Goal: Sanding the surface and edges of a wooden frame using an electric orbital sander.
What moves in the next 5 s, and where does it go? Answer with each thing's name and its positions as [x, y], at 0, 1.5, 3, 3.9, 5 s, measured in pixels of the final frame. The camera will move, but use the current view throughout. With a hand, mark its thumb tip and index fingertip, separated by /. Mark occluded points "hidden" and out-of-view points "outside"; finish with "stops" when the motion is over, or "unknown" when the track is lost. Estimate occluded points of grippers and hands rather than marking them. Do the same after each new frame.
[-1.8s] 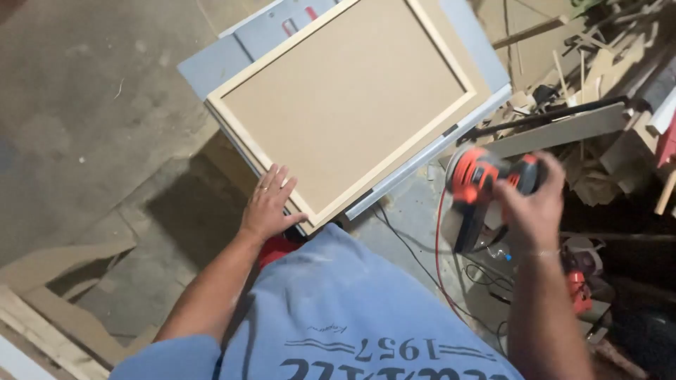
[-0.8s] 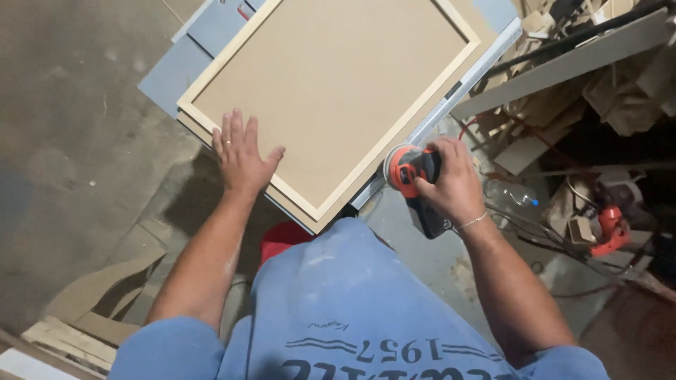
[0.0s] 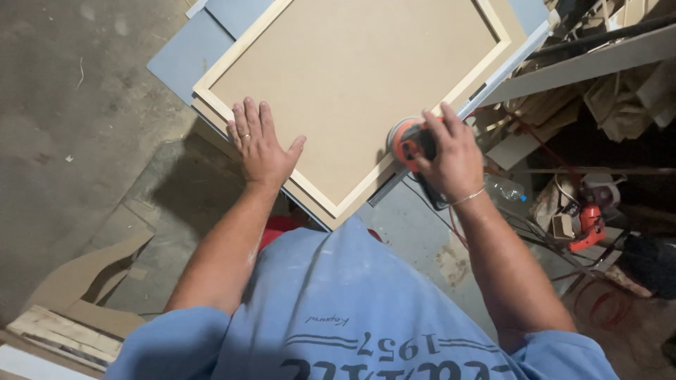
orange and black orbital sander: [414, 145] [366, 179] [390, 150] [354, 185] [400, 135]
rectangular light wooden frame: [349, 74] [346, 67] [348, 60] stops
left hand: [303, 142]/[264, 105] [307, 135]/[260, 99] [307, 126]/[259, 92] stops
right hand: [419, 159]/[426, 113] [373, 200]/[366, 160] [394, 166]/[400, 118] [365, 209]/[354, 166] [405, 153]/[411, 100]

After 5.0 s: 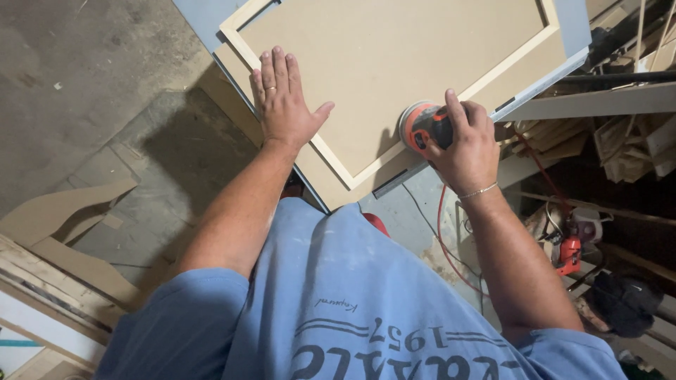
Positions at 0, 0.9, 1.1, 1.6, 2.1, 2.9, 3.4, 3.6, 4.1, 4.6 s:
orange and black orbital sander: [428, 129] [442, 116] [443, 116] [464, 105] [480, 94] [434, 130] [374, 172] [377, 173] [442, 131] [471, 118]
rectangular light wooden frame: [386, 37] [386, 36] [387, 36] [389, 37] [390, 35] [390, 38] [390, 44] [392, 42] [394, 43] [414, 37]
left hand: [333, 103]/[288, 53] [333, 103]/[289, 54] [333, 104]/[289, 53] [333, 103]/[289, 53] [333, 103]/[289, 54] [333, 101]/[290, 52] [333, 101]/[289, 51] [333, 101]/[289, 51] [337, 109]/[296, 57] [419, 166]/[413, 117]
right hand: [428, 149]/[448, 94] [448, 131]/[468, 79] [450, 130]/[470, 77] [465, 111]/[500, 61] [488, 100]/[522, 46] [436, 149]/[455, 99] [372, 196]/[369, 157] [379, 197]/[372, 160] [443, 146]/[460, 98] [463, 137]/[477, 87]

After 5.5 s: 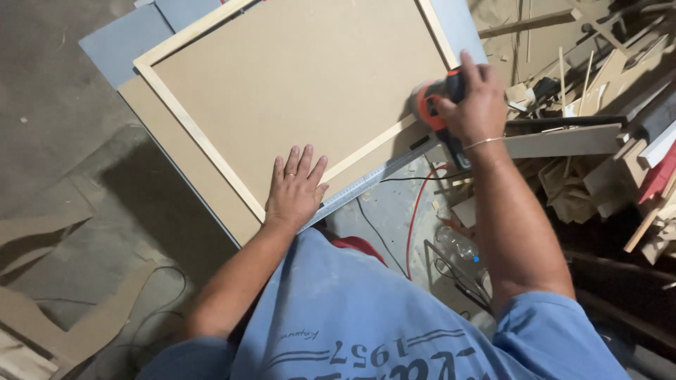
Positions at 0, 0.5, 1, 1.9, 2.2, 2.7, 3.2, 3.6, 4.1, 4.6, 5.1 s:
orange and black orbital sander: [440, 103] [405, 120] [390, 130] [400, 133] [377, 145] [394, 130] [440, 107] [439, 98] [432, 93] stops
rectangular light wooden frame: [300, 82] [291, 77] [292, 75] [275, 94] [268, 98] [268, 98] [263, 98] stops
left hand: [326, 187]/[325, 157] [327, 185]/[325, 158] [329, 184]/[327, 157] [304, 204]/[302, 177] [338, 189]/[324, 155] [336, 183]/[333, 156] stops
right hand: [437, 102]/[464, 54] [409, 125]/[423, 73] [392, 142]/[404, 88] [402, 150]/[405, 98] [379, 165]/[375, 117] [396, 147]/[404, 93] [442, 113]/[466, 61] [442, 103]/[464, 47] [439, 94]/[458, 39] stops

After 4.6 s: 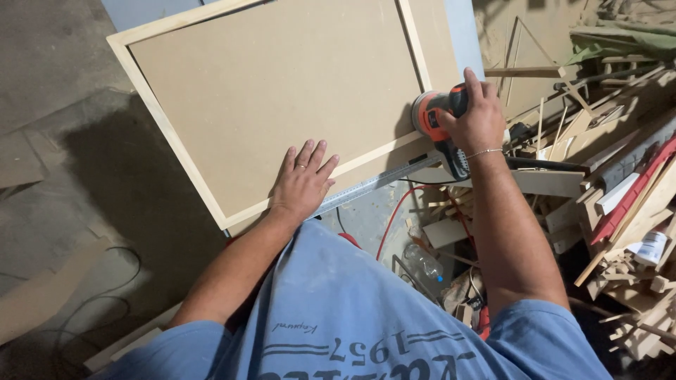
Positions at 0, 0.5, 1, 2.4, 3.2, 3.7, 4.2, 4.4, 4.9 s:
orange and black orbital sander: [438, 114] [439, 115] [438, 116] [390, 144] [448, 118] [441, 100] [443, 107] [445, 114] [444, 116]
right hand: [441, 113]/[469, 70] [441, 114]/[471, 71] [442, 120]/[469, 73] [386, 160]/[407, 112] [448, 123]/[481, 79] [442, 102]/[473, 54] [445, 114]/[472, 64] [448, 122]/[476, 73] [448, 123]/[475, 73]

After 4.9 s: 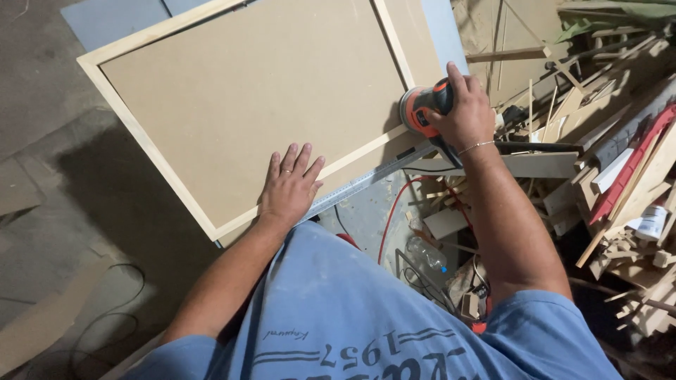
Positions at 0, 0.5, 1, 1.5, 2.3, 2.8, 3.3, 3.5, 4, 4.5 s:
orange and black orbital sander: [426, 109] [424, 113] [423, 119] [389, 135] [389, 137] [431, 114] [396, 129] [375, 143] [378, 141] [416, 119]
right hand: [430, 116]/[453, 63] [426, 119]/[450, 68] [422, 126]/[447, 78] [390, 148]/[406, 98] [388, 151]/[405, 104] [433, 118]/[461, 72] [396, 140]/[416, 91] [373, 159]/[388, 109] [376, 159]/[390, 108] [418, 127]/[443, 78]

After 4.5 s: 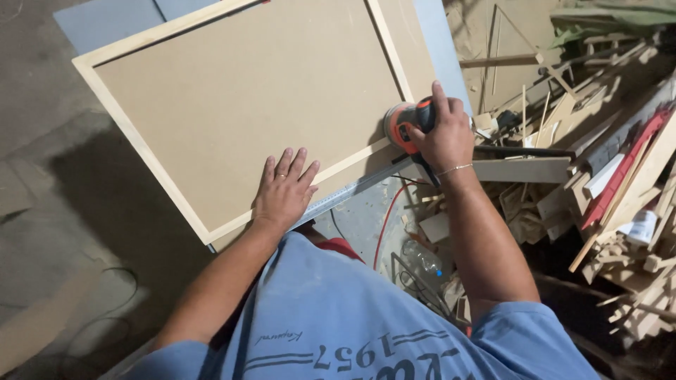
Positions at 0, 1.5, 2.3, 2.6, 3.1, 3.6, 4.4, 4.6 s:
orange and black orbital sander: [410, 123] [417, 114] [416, 104] [417, 104] [417, 104] [418, 112] [415, 122] [413, 122]
right hand: [412, 131]/[436, 84] [416, 119]/[440, 72] [414, 108]/[439, 57] [418, 109]/[440, 58] [417, 110]/[439, 59] [418, 117]/[440, 69] [416, 128]/[436, 79] [413, 130]/[434, 81]

